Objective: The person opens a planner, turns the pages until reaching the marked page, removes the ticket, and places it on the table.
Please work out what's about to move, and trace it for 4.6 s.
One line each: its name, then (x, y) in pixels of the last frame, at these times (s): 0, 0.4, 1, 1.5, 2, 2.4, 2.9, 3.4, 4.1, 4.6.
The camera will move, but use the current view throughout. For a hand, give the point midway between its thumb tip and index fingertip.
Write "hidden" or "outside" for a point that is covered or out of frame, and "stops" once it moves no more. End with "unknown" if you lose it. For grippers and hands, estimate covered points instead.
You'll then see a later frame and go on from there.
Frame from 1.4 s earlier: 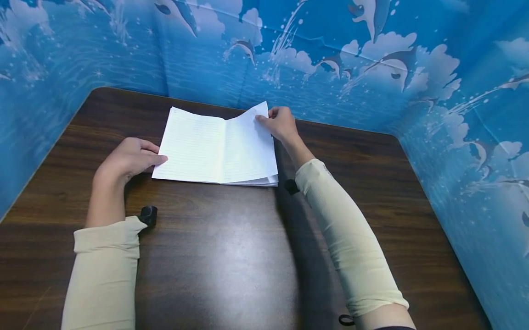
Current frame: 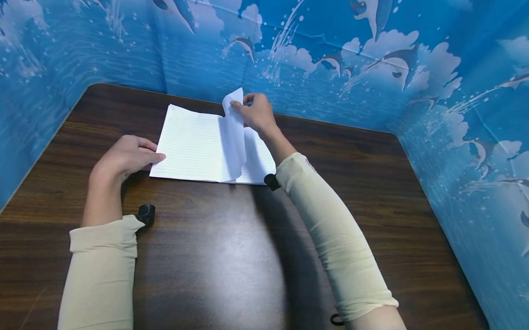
right hand: (229, 106) (211, 105) (189, 122) (187, 144) (186, 146) (187, 144) (188, 138) (206, 127) (229, 127) (251, 134)

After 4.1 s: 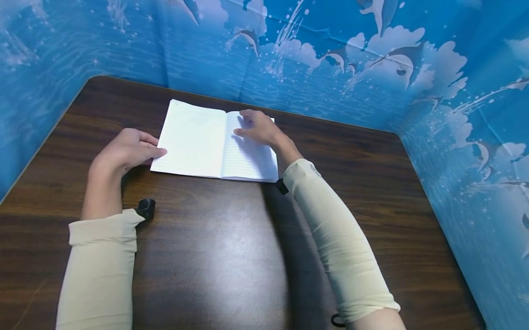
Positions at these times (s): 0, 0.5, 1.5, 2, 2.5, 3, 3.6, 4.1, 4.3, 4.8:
right hand: (231, 121) (253, 129) (253, 124) (262, 121) (255, 112) (246, 106) (232, 100) (222, 95) (219, 97) (191, 113)

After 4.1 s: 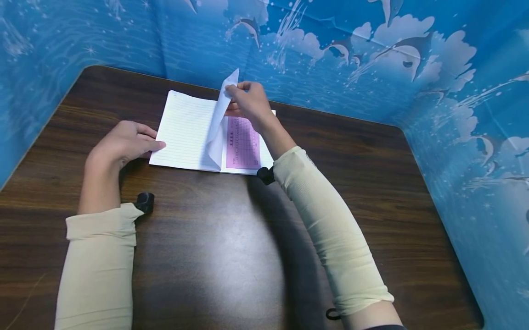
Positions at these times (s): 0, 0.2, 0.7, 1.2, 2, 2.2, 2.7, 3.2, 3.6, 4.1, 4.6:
right hand: (222, 89) (218, 91) (189, 107) (184, 139) (189, 128) (198, 121) (223, 114) (243, 112) (247, 119) (247, 123) (250, 119)

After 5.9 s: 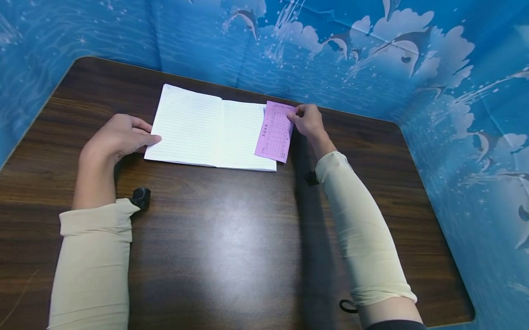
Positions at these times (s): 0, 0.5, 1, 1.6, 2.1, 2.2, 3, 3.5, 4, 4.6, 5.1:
lined notebook with green cover: (216, 130) (217, 131) (216, 130) (216, 130) (216, 130) (217, 130) (216, 130) (216, 129) (217, 128) (223, 128) (233, 129)
pink paper ticket: (275, 132) (290, 138) (297, 140) stops
right hand: (284, 115) (296, 121) (304, 122) (303, 121) (280, 116) (274, 116) (263, 120) stops

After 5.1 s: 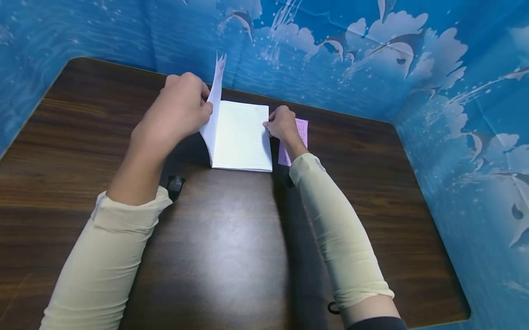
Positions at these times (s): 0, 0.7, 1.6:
lined notebook with green cover: (230, 131) (246, 138) (237, 132)
left hand: (203, 98) (251, 119) (261, 147)

